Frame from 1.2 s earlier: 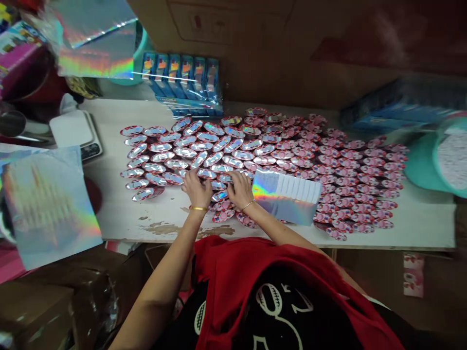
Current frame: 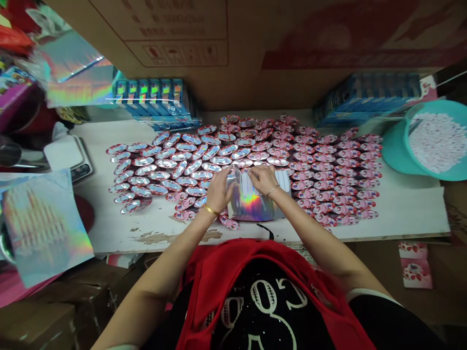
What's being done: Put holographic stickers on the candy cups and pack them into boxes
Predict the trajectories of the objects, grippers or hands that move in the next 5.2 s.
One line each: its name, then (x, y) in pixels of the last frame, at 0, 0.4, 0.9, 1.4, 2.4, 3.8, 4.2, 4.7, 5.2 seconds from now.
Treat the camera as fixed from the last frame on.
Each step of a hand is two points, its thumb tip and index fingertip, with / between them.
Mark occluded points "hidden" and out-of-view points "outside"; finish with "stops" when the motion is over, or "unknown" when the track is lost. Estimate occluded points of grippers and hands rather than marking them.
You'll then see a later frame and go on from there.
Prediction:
holographic sticker sheet with white backing: (258, 195) (258, 195) (260, 196) (265, 194) (265, 194) (260, 192) (262, 193) (267, 190) (272, 194)
holographic sticker: hidden hidden (245, 178) (204, 208) (181, 209) hidden hidden hidden hidden
left hand: (235, 184)/(235, 171) (239, 183)/(242, 166) (240, 184)/(243, 169) (198, 210)/(176, 194) (173, 212)/(159, 204) (237, 177)/(239, 169) (233, 175)/(236, 172) (230, 184)/(229, 179) (231, 181)/(238, 169)
right hand: (249, 171)/(250, 178) (249, 170)/(251, 176) (251, 171)/(251, 177) (216, 204)/(220, 202) (189, 202)/(188, 192) (248, 173)/(250, 163) (239, 171)/(240, 175) (245, 167)/(246, 172) (243, 170)/(243, 175)

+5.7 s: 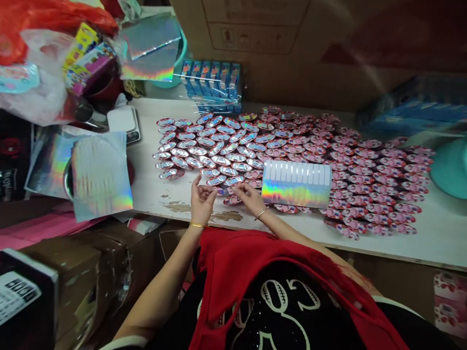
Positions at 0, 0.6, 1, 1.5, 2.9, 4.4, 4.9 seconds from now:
holographic sticker: (223, 191) (214, 192) (213, 193) (212, 195) hidden hidden hidden
holographic sticker: hidden hidden hidden hidden hidden (211, 205) (236, 214)
left hand: (219, 189)/(202, 172) (206, 190)/(195, 176) (206, 192)/(197, 175) (203, 191)/(196, 182) (202, 173)/(201, 173) (211, 208)/(207, 210) (236, 221)/(229, 219)
right hand: (241, 184)/(239, 187) (219, 187)/(222, 193) (219, 192)/(221, 196) (221, 191)/(224, 179) (206, 193)/(207, 177) (214, 194)/(218, 200) (240, 205)/(244, 211)

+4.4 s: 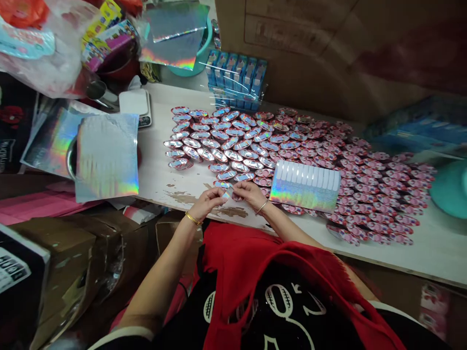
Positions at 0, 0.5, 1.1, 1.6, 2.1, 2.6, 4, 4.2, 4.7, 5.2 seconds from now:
holographic sticker sheet with white backing: (305, 186) (305, 186) (305, 186) (305, 186) (305, 186) (305, 186) (335, 197) (354, 215) (331, 214) (331, 208)
holographic sticker: (227, 194) (249, 207) (244, 194) (243, 194) (244, 194) (243, 194) hidden hidden hidden hidden
left hand: (227, 198)/(222, 200) (250, 213)/(241, 212) (237, 197)/(235, 195) (236, 196)/(234, 193) (236, 194)/(236, 189) (236, 192)/(234, 187) (329, 195)/(319, 172) (359, 210)/(358, 174) (345, 166)/(324, 175) (356, 181)/(348, 180)
right hand: (233, 184)/(233, 192) (255, 199)/(256, 206) (250, 192)/(251, 196) (250, 191)/(250, 195) (251, 193)/(250, 196) (252, 193)/(251, 195) (365, 213)/(374, 185) (345, 220)/(334, 191) (398, 210)/(395, 222) (402, 179)/(387, 183)

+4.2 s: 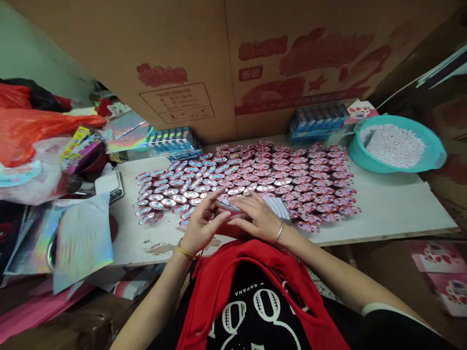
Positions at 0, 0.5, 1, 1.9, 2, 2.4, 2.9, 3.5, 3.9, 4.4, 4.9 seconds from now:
holographic sticker sheet with white backing: (252, 214) (239, 220) (269, 211) (267, 188) (267, 187) (268, 188) (269, 183) (271, 178) stops
holographic sticker: hidden hidden hidden hidden hidden (288, 159) (270, 164) (217, 216) (207, 216) (208, 217) hidden
left hand: (229, 213)/(225, 189) (211, 189)/(210, 197) (269, 184)/(268, 185) (287, 170)/(287, 171) (285, 168)/(285, 169) (281, 157)/(288, 148) (267, 164)/(251, 152) (212, 218)/(196, 214) (201, 220)/(186, 213) (202, 220)/(190, 210) (204, 223)/(202, 226)
right hand: (231, 222)/(226, 204) (258, 202)/(270, 210) (280, 175)/(283, 179) (290, 158)/(288, 163) (291, 158)/(290, 163) (290, 154)/(289, 159) unknown

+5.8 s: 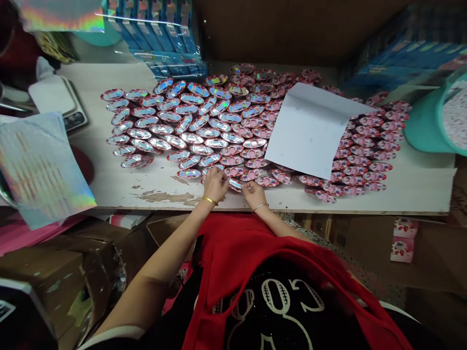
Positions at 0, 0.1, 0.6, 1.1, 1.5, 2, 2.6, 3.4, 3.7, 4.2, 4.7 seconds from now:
holographic sticker sheet with white backing: (309, 130) (309, 130) (309, 130) (309, 130) (295, 140) (293, 142) (296, 135) (308, 130) (314, 128) stops
holographic sticker: hidden hidden hidden hidden hidden hidden (340, 96) (328, 82) (278, 78) (253, 101) (252, 113)
left hand: (227, 179)/(226, 180) (228, 179)/(226, 180) (228, 179)/(226, 180) (245, 144)/(240, 133) (328, 81)/(325, 75) (323, 101)/(320, 97) (335, 100)/(340, 89) (317, 84)/(310, 51) (269, 75)/(249, 53) (245, 105)/(233, 85) (244, 114)/(231, 93)
right hand: (241, 185)/(243, 190) (241, 185)/(242, 189) (241, 186)/(243, 186) (288, 152)/(291, 143) (352, 95)/(359, 93) (355, 93)/(342, 105) (356, 85)/(343, 100) unknown

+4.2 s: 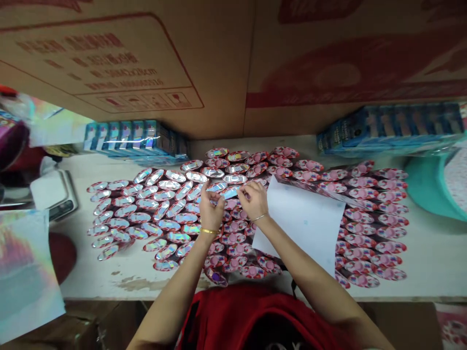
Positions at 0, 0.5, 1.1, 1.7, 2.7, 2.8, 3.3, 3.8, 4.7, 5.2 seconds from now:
holographic sticker sheet with white backing: (301, 228) (301, 228) (301, 228) (301, 228) (301, 228) (301, 228) (306, 231) (292, 232) (298, 239) (308, 233)
holographic sticker: (231, 193) (231, 203) (232, 204) (225, 203) hidden hidden hidden hidden hidden hidden
holographic sticker: hidden hidden hidden hidden hidden hidden hidden hidden (313, 202) (238, 222)
left hand: (222, 197)/(209, 179) (222, 205)/(208, 186) (223, 204)/(214, 190) (206, 173)/(205, 177) (222, 148)/(219, 143) (251, 142)/(252, 141) (298, 197)/(296, 193) (296, 194)/(300, 192) (298, 207)/(311, 193) (228, 219)/(209, 197)
right hand: (238, 189)/(238, 194) (237, 197)/(239, 201) (241, 202)/(243, 192) (225, 169)/(228, 177) (258, 157)/(255, 147) (304, 162)/(300, 155) (330, 202)/(328, 194) (307, 188)/(305, 197) (314, 190)/(313, 200) (261, 220)/(256, 213)

